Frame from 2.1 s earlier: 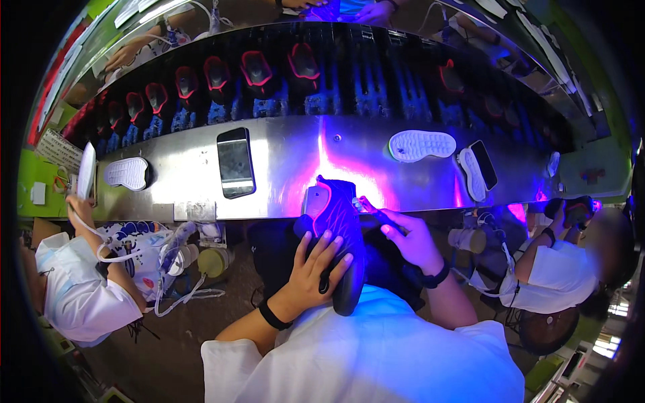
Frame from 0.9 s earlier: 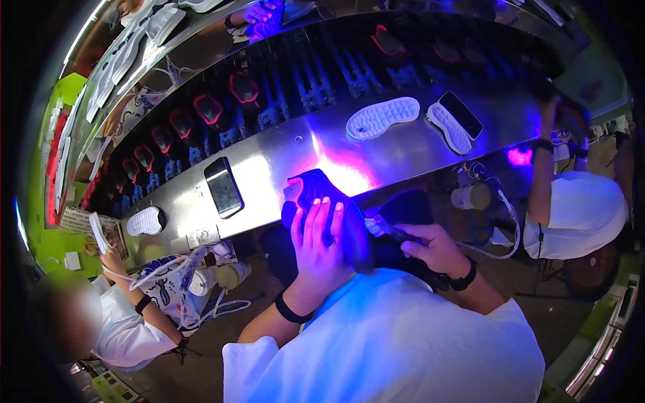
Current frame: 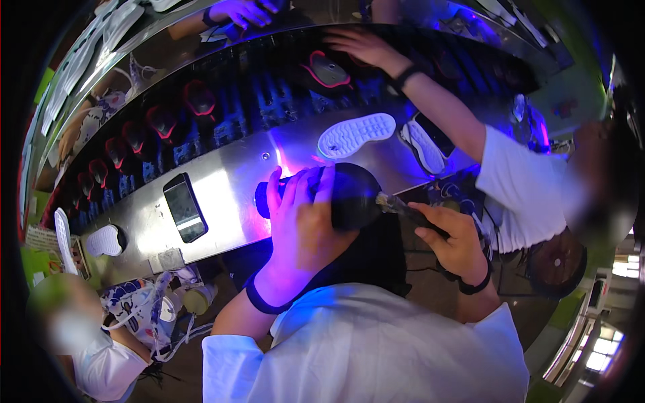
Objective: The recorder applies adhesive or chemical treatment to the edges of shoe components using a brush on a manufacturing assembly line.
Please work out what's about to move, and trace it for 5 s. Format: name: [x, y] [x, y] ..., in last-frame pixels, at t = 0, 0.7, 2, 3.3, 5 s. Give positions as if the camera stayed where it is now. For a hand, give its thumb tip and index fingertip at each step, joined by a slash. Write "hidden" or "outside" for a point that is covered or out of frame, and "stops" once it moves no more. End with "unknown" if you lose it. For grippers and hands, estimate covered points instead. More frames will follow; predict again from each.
glue brush with hose: [408, 213] [369, 203] [388, 190] [367, 185] [401, 201]
black shoe upper with red trim: [328, 196] [301, 209] [317, 174] [326, 223] [332, 213]
left hand: [356, 220]/[331, 164] [330, 226]/[289, 176] [345, 201]/[314, 146] [340, 248]/[317, 195] [294, 186]/[320, 188]
right hand: [417, 233]/[411, 203] [384, 227]/[373, 193] [403, 212]/[396, 182] [378, 200]/[368, 174] [412, 214]/[404, 191]

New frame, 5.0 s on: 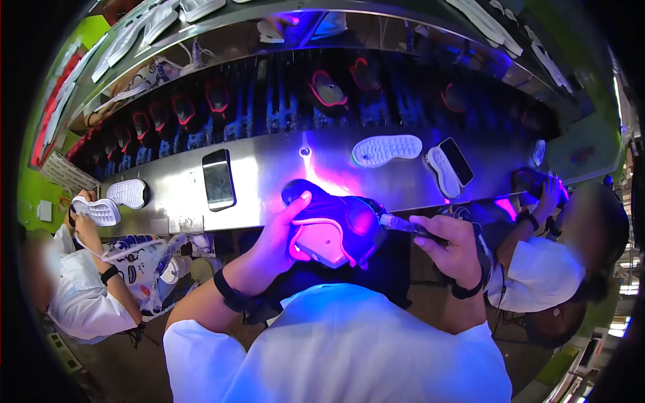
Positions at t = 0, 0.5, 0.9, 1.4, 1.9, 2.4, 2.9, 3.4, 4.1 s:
glue brush with hose: [407, 226] [387, 208] [372, 236] [355, 223] [413, 171] [399, 171] [397, 176] [397, 173] [399, 192]
black shoe upper with red trim: [333, 224] [323, 218] [302, 236] [294, 195] [251, 98] [227, 95] stops
black shoe upper with red trim: [328, 91] [328, 91] [328, 91] [328, 91] [328, 91] [341, 74] [330, 74] [307, 79] [275, 87]
black shoe upper with red trim: [365, 76] [365, 76] [365, 76] [365, 76] [365, 76] [365, 76] [365, 76] [344, 78] [297, 215]
left hand: [305, 189]/[331, 196] [307, 218]/[343, 242] [297, 224]/[337, 246] [292, 198]/[290, 158] [251, 82]/[242, 85] [293, 74]/[284, 69] [294, 63]/[284, 62] [323, 67]/[315, 59] [324, 228]/[277, 189]
right hand: [416, 241]/[412, 216] [405, 222]/[395, 197] [375, 243]/[366, 224] [353, 235]/[350, 212] [402, 186]/[403, 173] [396, 189]/[400, 174] [395, 191]/[400, 177] [391, 188]/[396, 173] [397, 206]/[401, 186]

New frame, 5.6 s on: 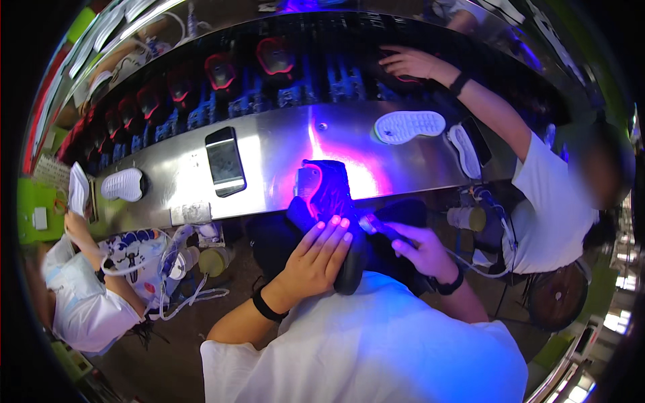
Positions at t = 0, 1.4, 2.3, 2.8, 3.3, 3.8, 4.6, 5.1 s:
glue brush with hose: [387, 231] [452, 200] [423, 147] [424, 167] [422, 194] [415, 211] [448, 193] [432, 178]
black shoe upper with red trim: [331, 217] [404, 161] [377, 168] [397, 183] [399, 188] [372, 192] [392, 189] [369, 193]
left hand: [339, 255]/[346, 233] [418, 192]/[405, 135] [369, 224]/[350, 154] [390, 226]/[379, 169] [385, 191]/[371, 172] [356, 185]/[342, 164] [352, 164]/[369, 170] [339, 194]/[372, 207]
right hand: [392, 245]/[384, 223] [458, 219]/[457, 190] [432, 169]/[423, 141] [432, 183]/[425, 158] [425, 207]/[421, 187] [429, 226]/[417, 205] [458, 209]/[454, 184] [449, 190]/[442, 164]

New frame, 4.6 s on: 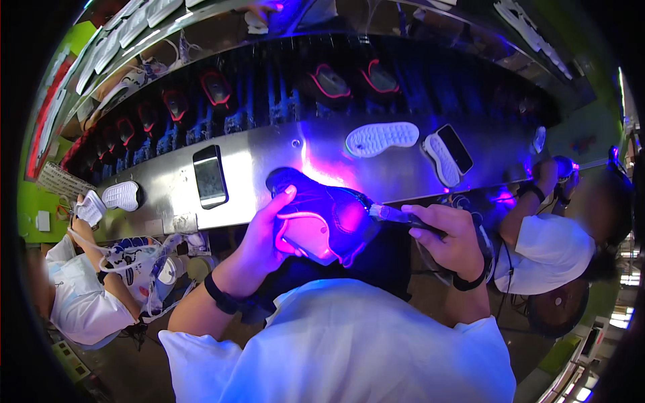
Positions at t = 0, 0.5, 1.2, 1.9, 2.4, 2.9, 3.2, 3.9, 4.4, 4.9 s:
glue brush with hose: [399, 217] [370, 204] [374, 189] [401, 161] [398, 160] [409, 158] [396, 154] [399, 155] [389, 162] [388, 167]
black shoe upper with red trim: [322, 217] [310, 217] [314, 218] [278, 147] [246, 89] [212, 89] stops
black shoe upper with red trim: [331, 82] [331, 82] [331, 82] [331, 82] [331, 82] [331, 82] [331, 82] [331, 82] [261, 71] [256, 73]
black shoe upper with red trim: [381, 78] [381, 78] [381, 78] [381, 78] [381, 78] [381, 78] [381, 78] [381, 78] [381, 78] [351, 68]
left hand: [290, 188]/[315, 191] [288, 215]/[322, 228] [293, 193]/[316, 187] [267, 140]/[260, 126] [257, 55]/[245, 50] [383, 322]/[421, 306] outside [298, 205]/[311, 158] [271, 56]/[260, 52] [329, 76]/[299, 85]
right hand: [412, 234]/[405, 207] [393, 216]/[379, 189] [368, 200]/[363, 177] [394, 185]/[393, 166] [394, 178]/[397, 160] [403, 177]/[407, 162] [392, 175]/[398, 159] [390, 174]/[396, 158] [385, 183]/[388, 164] [383, 187]/[388, 167]

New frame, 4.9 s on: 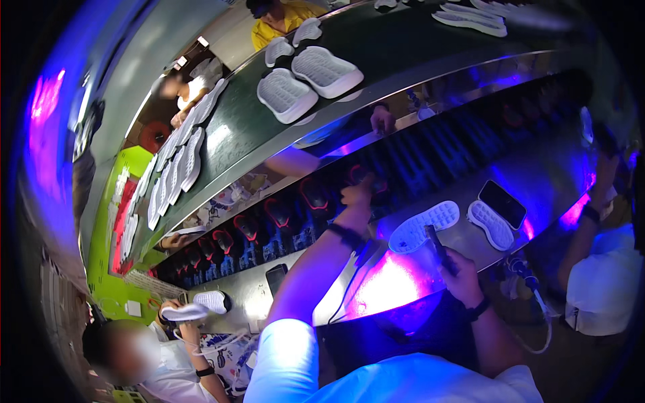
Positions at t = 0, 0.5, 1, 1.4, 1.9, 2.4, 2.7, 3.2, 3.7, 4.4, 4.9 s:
glue brush with hose: [439, 250] [439, 240] [458, 247] [433, 285] [392, 281] [404, 304] [420, 331] [425, 323] [448, 328] [454, 291] [427, 266]
black shoe upper with red trim: [365, 181] [319, 294] [336, 320] [293, 340] [344, 331] [349, 330] [352, 330] [354, 327] [368, 323] [376, 282] [342, 272]
left hand: [370, 178]/[348, 193] [338, 282]/[342, 264] [393, 308]/[403, 287] [363, 325]/[322, 298] [372, 357]/[366, 344] [371, 355]/[371, 344] [373, 355]/[374, 343] [390, 350]/[378, 328] [410, 333]/[390, 304] [422, 294]/[385, 252] [371, 298]/[347, 250]
right hand: [439, 270]/[439, 250] [437, 260]/[436, 242] [459, 267]/[460, 246] [437, 298]/[433, 278] [397, 290]/[392, 274] [408, 314]/[402, 299] [425, 342]/[418, 328] [434, 335]/[426, 319] [451, 341]/[444, 324] [462, 307]/[456, 284] [427, 280]/[423, 261]

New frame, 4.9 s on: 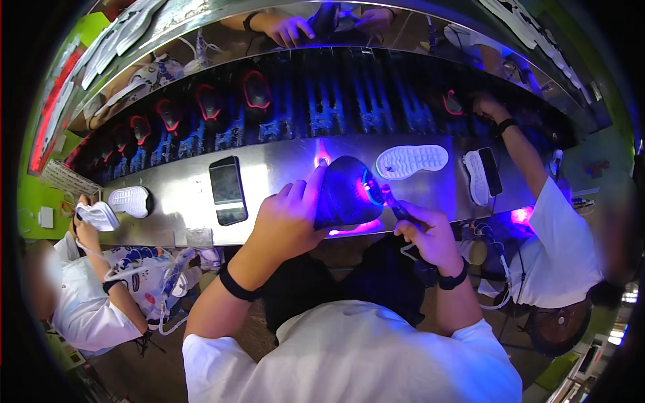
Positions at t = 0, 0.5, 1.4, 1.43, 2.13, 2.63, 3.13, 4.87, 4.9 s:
glue brush with hose: [401, 211] [409, 214] [400, 208] [400, 212] [430, 259] [444, 234] [432, 223] [428, 218] [426, 217]
black shoe upper with red trim: [343, 194] [352, 240] [365, 244] [364, 244] [357, 235] [372, 231] [364, 237] [353, 208] [351, 210]
left hand: [327, 229]/[319, 164] [355, 289]/[346, 219] [368, 253]/[360, 224] [367, 252]/[359, 221] [357, 224]/[344, 200] [351, 205]/[370, 220] [335, 225]/[366, 237] [329, 212]/[357, 210] [327, 214]/[356, 214]
right hand: [399, 227]/[397, 203] [414, 236]/[410, 205] [406, 225]/[404, 204] [406, 231]/[403, 210] [439, 274]/[434, 254] [448, 251]/[449, 228] [446, 237]/[441, 212] [440, 235]/[439, 211] [437, 234]/[435, 209]

